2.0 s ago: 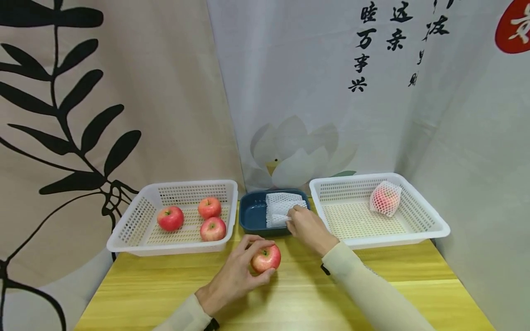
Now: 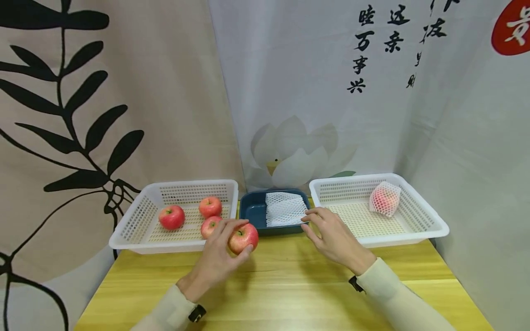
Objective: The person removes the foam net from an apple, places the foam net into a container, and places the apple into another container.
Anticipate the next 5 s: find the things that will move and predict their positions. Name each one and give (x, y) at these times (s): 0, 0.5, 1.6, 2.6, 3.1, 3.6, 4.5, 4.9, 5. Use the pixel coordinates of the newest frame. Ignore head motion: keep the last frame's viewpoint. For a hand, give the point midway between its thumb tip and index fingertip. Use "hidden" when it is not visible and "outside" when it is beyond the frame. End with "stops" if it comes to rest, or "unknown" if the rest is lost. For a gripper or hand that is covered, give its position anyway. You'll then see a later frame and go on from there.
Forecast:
red apple: (243, 238) (233, 229) (202, 214) (190, 212) (189, 220) (188, 229) stops
left hand: (246, 234) (233, 224) (203, 209) (190, 208) (190, 216) (189, 222) (211, 208) (234, 216) (238, 218)
right hand: (297, 224) (313, 223) (328, 216) (335, 212) (340, 210) (343, 208) (351, 202) (355, 200) (356, 199)

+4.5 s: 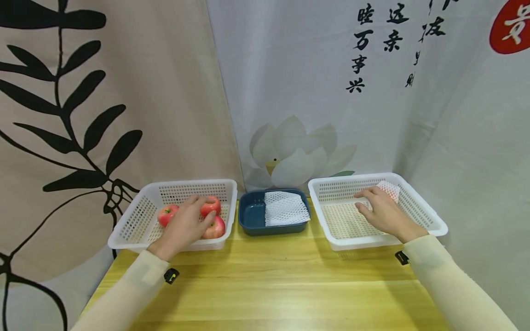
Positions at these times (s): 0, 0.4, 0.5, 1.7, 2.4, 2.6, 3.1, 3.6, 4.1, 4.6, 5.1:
red apple: (388, 194) (388, 194) (388, 194) (381, 198) (381, 200) (379, 200) (379, 200) (380, 201) (379, 203) stops
white foam net: (389, 191) (389, 191) (389, 191) (379, 200) (379, 203) (378, 203) (378, 203) (379, 203) (377, 204) stops
left hand: (209, 207) (233, 215) (237, 218) (299, 234) (321, 229) (325, 227) (325, 218) (319, 215) stops
right hand: (350, 201) (354, 199) (355, 199) (361, 193) (363, 195) (362, 195) (363, 198) (373, 200) (378, 206) stops

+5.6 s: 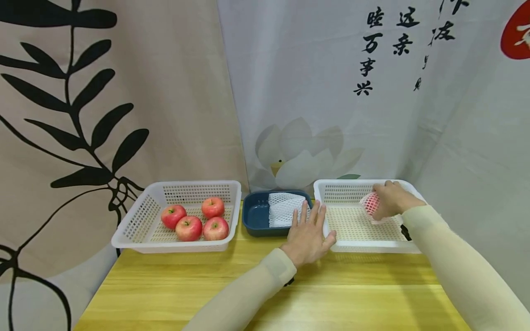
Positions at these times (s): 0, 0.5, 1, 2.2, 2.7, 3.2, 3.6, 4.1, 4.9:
red apple: (375, 204) (359, 203) (348, 204) (321, 226) (305, 247) (295, 263) stops
white foam net: (372, 205) (355, 203) (345, 204) (318, 227) (301, 248) (291, 264) stops
right hand: (371, 206) (352, 206) (340, 205) (310, 224) (294, 245) (286, 261) stops

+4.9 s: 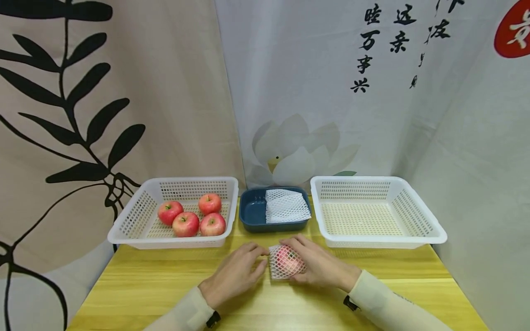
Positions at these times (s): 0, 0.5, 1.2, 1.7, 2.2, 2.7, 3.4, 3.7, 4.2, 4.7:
red apple: (289, 260) (290, 257) (288, 259) (285, 262) (274, 254) (268, 251) (259, 247) stops
white foam net: (286, 261) (287, 258) (292, 258) (291, 259) (287, 252) (292, 255) (297, 235) (291, 216) (277, 193) (278, 207)
left hand: (262, 257) (266, 255) (279, 258) (281, 264) (271, 256) (269, 248) (259, 243) (259, 244) (261, 246) (261, 248)
right hand: (280, 260) (281, 257) (282, 254) (281, 256) (287, 251) (290, 247) (295, 225) (292, 210) (280, 196) (272, 216)

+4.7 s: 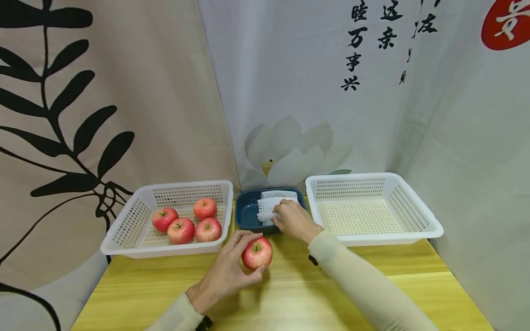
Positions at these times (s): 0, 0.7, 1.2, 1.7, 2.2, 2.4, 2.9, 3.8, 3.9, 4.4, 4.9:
red apple: (257, 254) (261, 254) (258, 252) (254, 247) (247, 240) (242, 236) (228, 229) (197, 217) (193, 216) (173, 213) (155, 217)
left hand: (258, 251) (261, 251) (260, 248) (256, 244) (249, 237) (244, 234) (229, 225) (198, 213) (194, 213) (173, 210) (153, 212)
right hand: (268, 217) (267, 225) (269, 221) (274, 221) (279, 223) (282, 223) (296, 220) (314, 215) (315, 214) (322, 213) (333, 208)

